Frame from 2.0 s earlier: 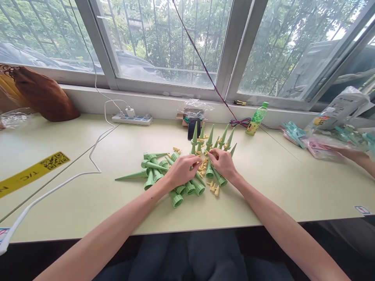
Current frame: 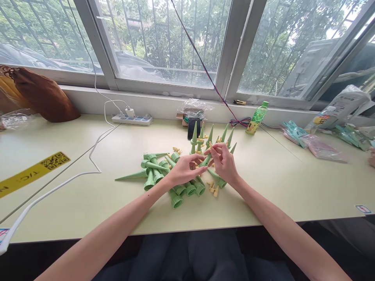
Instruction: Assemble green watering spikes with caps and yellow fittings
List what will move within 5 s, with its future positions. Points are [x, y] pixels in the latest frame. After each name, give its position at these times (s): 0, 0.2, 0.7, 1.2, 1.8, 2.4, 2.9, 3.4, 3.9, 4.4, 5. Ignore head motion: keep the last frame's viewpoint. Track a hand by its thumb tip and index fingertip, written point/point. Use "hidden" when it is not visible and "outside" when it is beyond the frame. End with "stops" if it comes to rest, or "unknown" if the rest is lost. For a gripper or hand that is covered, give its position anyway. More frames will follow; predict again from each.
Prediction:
green watering spike: [206, 160] [204, 158] [199, 145] [199, 145] [201, 146] [202, 149] [202, 148] [202, 149] [202, 150] stops
yellow plastic fitting: [207, 151] [207, 152] [205, 152] [202, 154] [203, 156] [201, 156] [202, 156] [201, 158] [202, 158] [202, 158] [205, 158]
left hand: [208, 168]/[207, 160] [206, 164]/[205, 159] [201, 156]/[198, 150] [201, 155]/[198, 149] [201, 155]/[200, 149] [198, 155]/[201, 149] [199, 156]/[199, 150] [201, 158]/[201, 152] [202, 158]/[201, 152] [202, 158]/[200, 153] [203, 159]/[202, 155]
right hand: [212, 150]/[212, 150] [213, 149]/[214, 150] [208, 153]/[208, 153] [205, 156]/[205, 157] [204, 158]/[204, 159] [203, 159]/[204, 161] [204, 158]/[204, 157] [203, 161]/[205, 155] [204, 159]/[204, 156] [206, 157]/[205, 157] [208, 153]/[207, 159]

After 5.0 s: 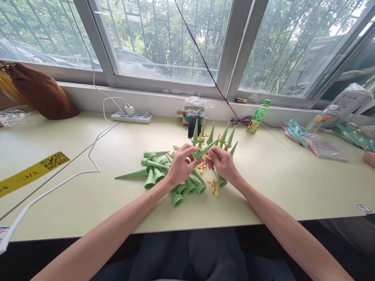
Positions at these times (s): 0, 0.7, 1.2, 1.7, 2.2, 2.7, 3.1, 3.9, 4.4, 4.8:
green watering spike: [204, 151] [203, 148] [204, 149] [204, 151] [202, 156] [202, 160] [203, 157] [203, 156] stops
left hand: [204, 158]/[203, 153] [203, 156]/[201, 150] [205, 158]/[202, 151] [200, 148]/[198, 154] [202, 152]/[200, 152] [206, 162]/[202, 156] [206, 161]/[205, 155] [202, 150]/[207, 170] [208, 162]/[202, 167] [208, 162]/[205, 161]
right hand: [209, 152]/[208, 157] [208, 153]/[207, 160] [210, 151]/[210, 162] [210, 152]/[212, 161] [207, 154]/[209, 161] [208, 153]/[215, 164] stops

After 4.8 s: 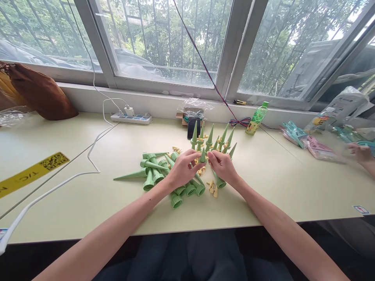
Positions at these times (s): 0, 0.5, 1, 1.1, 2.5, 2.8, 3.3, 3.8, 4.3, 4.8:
green watering spike: [203, 155] [204, 156] [204, 162] [204, 163] [202, 158] [202, 157] [204, 156] [206, 155] [206, 163] [203, 160]
left hand: [207, 163]/[204, 163] [201, 151]/[201, 166] [204, 158]/[203, 163] [205, 161]/[202, 160] [202, 153]/[205, 171] [206, 162]/[202, 168] [205, 165]/[205, 161] [201, 154]/[202, 151] [205, 159]/[203, 152] [206, 166]/[205, 152]

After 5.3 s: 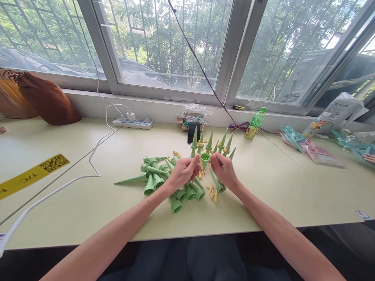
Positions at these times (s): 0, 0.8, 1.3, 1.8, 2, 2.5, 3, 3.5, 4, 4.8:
green watering spike: [205, 160] [203, 164] [205, 161] [207, 159] [206, 166] [204, 168] [205, 163] [206, 162] [205, 165] [203, 160]
left hand: [201, 156]/[201, 173] [205, 163]/[202, 173] [204, 170]/[207, 166] [202, 159]/[202, 157] [207, 163]/[205, 164] [208, 170]/[206, 159] [205, 169]/[208, 158] [202, 157]/[201, 174] [206, 165]/[202, 174] [208, 173]/[205, 172]

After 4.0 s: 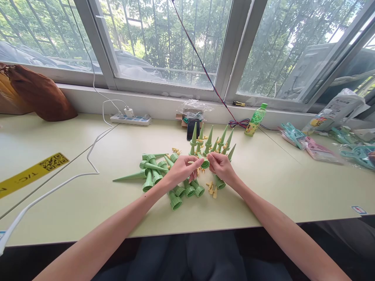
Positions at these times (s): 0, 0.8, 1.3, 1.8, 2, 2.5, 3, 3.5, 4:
green watering spike: [204, 162] [203, 157] [203, 156] [203, 152] [203, 151] [204, 150] [205, 154] [203, 154] [204, 161]
left hand: [205, 162]/[201, 171] [208, 170]/[204, 169] [207, 170]/[205, 167] [205, 163]/[203, 156] [203, 160]/[202, 154] [203, 160]/[202, 153] [202, 161]/[204, 156] [199, 153]/[198, 154] [205, 159]/[203, 156]

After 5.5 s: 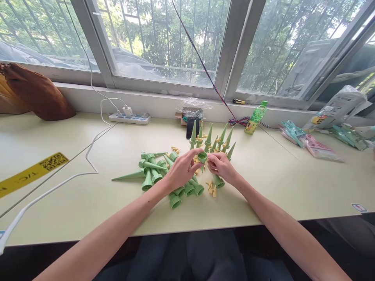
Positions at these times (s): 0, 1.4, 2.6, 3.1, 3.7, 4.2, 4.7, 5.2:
green watering spike: [202, 159] [200, 156] [200, 162] [201, 164] [205, 152] [202, 158] [201, 155] [199, 154]
left hand: [203, 164]/[204, 153] [204, 168]/[199, 170] [204, 157]/[201, 158] [206, 164]/[204, 154] [203, 156]/[199, 151] [203, 156]/[203, 165] [205, 167]/[205, 161] [205, 164]/[207, 154]

